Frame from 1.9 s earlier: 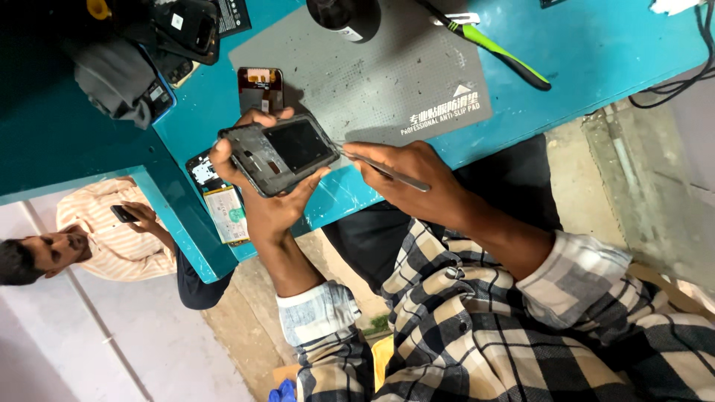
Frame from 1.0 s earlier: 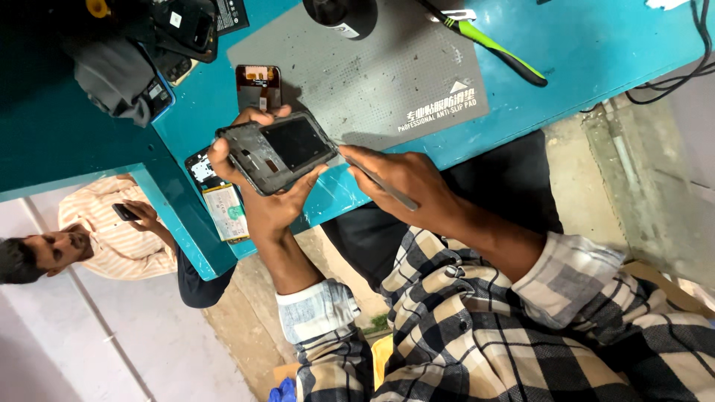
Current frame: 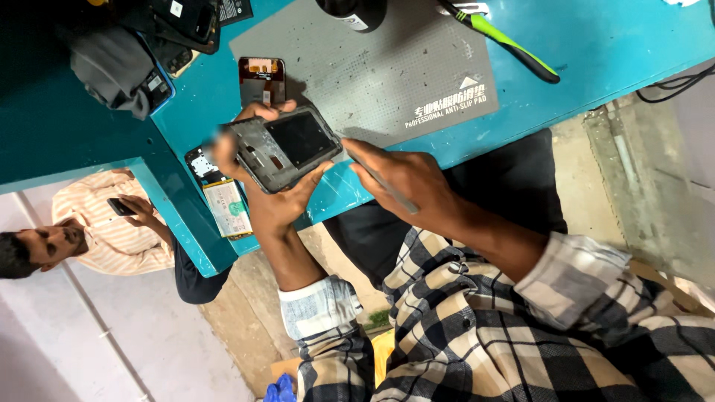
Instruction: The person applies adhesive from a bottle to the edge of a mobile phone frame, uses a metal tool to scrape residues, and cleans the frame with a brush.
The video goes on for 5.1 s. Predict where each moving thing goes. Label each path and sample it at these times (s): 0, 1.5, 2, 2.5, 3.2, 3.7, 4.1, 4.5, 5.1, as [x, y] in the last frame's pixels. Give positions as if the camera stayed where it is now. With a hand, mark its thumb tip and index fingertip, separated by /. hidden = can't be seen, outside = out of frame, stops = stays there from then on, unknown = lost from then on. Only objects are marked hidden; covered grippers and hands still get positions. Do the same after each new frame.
metal tweezers: [379, 179] [381, 172] [384, 176] [385, 167] [402, 154] [415, 109] [414, 121] [387, 101] [369, 99]
left hand: [338, 167]/[231, 134] [336, 167]/[228, 137] [336, 167]/[232, 134] [334, 165]/[224, 133] [334, 164]/[221, 141] [332, 166]/[226, 142] [329, 173]/[265, 129] [330, 174]/[261, 127] [332, 165]/[233, 141]
right hand: [354, 174]/[347, 140] [355, 169]/[345, 140] [356, 169]/[347, 142] [355, 164]/[350, 135] [365, 154]/[367, 132] [386, 141]/[383, 122] [367, 150]/[383, 136] [356, 143]/[367, 120] [341, 133]/[356, 107]

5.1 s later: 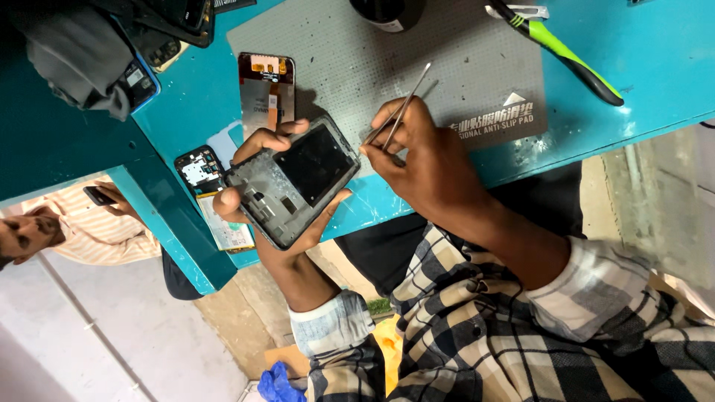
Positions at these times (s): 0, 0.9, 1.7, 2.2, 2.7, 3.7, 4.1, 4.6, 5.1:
metal tweezers: [400, 112] [399, 103] [401, 100] [401, 96] [400, 98] [401, 95] [400, 96] [395, 95] [401, 97]
left hand: [357, 189]/[250, 175] [357, 194]/[290, 143] [354, 196]/[288, 137] [357, 196]/[289, 143] [360, 193]/[281, 147] [358, 188]/[285, 138] [359, 190]/[286, 140] [360, 185]/[258, 154] [360, 185]/[277, 142]

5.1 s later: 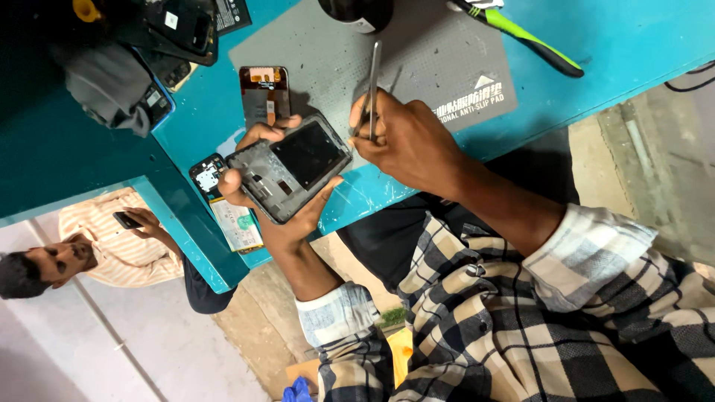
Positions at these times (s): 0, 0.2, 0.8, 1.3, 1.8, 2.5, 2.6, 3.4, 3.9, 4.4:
gray and black phone frame: [288, 168] [286, 166] [289, 169] [290, 171] [290, 171] [249, 241] [258, 245] [246, 255] [236, 306] [232, 299]
metal tweezers: [372, 92] [372, 88] [370, 91] [368, 87] [371, 85] [347, 90] stops
green and black toothbrush: [516, 30] [516, 30] [516, 30] [516, 30] [516, 30] [516, 30] outside [444, 240] [422, 206] [433, 229]
left hand: [347, 179]/[265, 140] [348, 176]/[255, 148] [348, 180]/[264, 145] [349, 175]/[245, 169] [349, 177]/[237, 172] [159, 245]/[202, 224] [159, 249]/[207, 243] [162, 267]/[180, 259] [239, 366]/[172, 287] [263, 338]/[166, 259]
right hand: [356, 143]/[361, 119] [356, 140]/[362, 115] [357, 145]/[360, 122] [356, 144]/[359, 121] [360, 138]/[355, 117] [466, 37]/[481, 1] [494, 14]/outside [426, 241]/[423, 211] [407, 200]/[381, 163] [423, 240]/[413, 209]

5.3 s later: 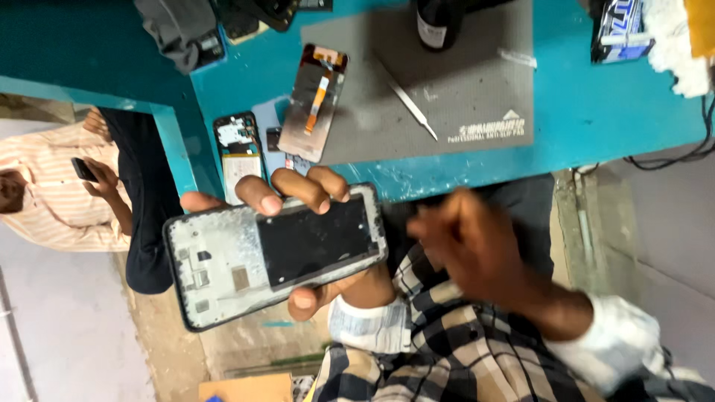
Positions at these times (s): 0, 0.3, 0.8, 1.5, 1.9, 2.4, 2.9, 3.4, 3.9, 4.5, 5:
gray and black phone frame: [276, 256] [278, 258] [293, 242] [291, 265] [341, 265] [324, 232] [335, 231] [307, 227] [333, 203] [318, 204] [335, 204]
green and black toothbrush: [438, 232] [436, 232] [444, 217] [432, 225] [459, 219] [443, 206] [436, 234] [447, 192] [462, 137] [468, 160] [477, 138]
left hand: [320, 305]/[212, 195] [317, 302]/[214, 191] [312, 288]/[223, 181] [331, 303]/[210, 218] [404, 335]/[277, 237] [363, 211]/[358, 187] [379, 209]/[373, 185] [360, 200]/[347, 186] [382, 197]/[360, 179] [370, 197]/[344, 172] [378, 198]/[355, 174]
right hand: [415, 232]/[437, 238] [413, 231]/[439, 236] [413, 212]/[431, 217] [419, 233]/[412, 218] [427, 217]/[433, 222] [436, 191]/[422, 199] [420, 213]/[440, 221] [440, 221]/[450, 217] [415, 161]/[427, 158] [415, 187]/[435, 179] [409, 153]/[425, 151]

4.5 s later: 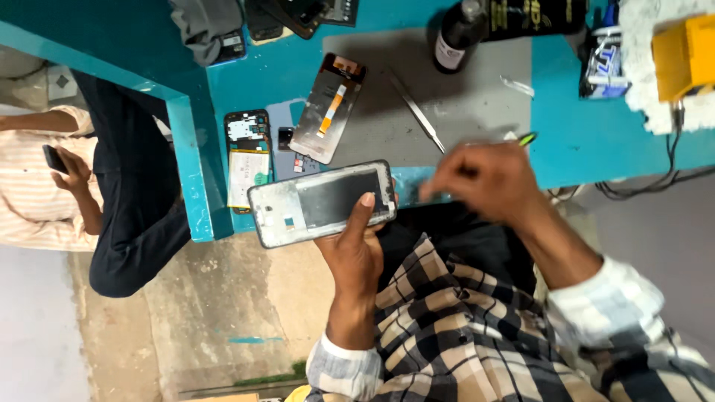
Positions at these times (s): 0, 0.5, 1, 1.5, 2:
gray and black phone frame: [322, 203] [337, 206] stops
green and black toothbrush: [475, 165] [479, 148] [471, 168] [474, 172] [448, 202]
left hand: [373, 201]/[349, 177] [379, 203]/[358, 180] [383, 203]/[359, 177] [387, 203]/[367, 178] [389, 205]/[369, 180]
right hand: [417, 194]/[434, 189] [412, 164]/[426, 164] [414, 168]/[431, 168] [419, 161]/[436, 159] [413, 209]/[416, 202]

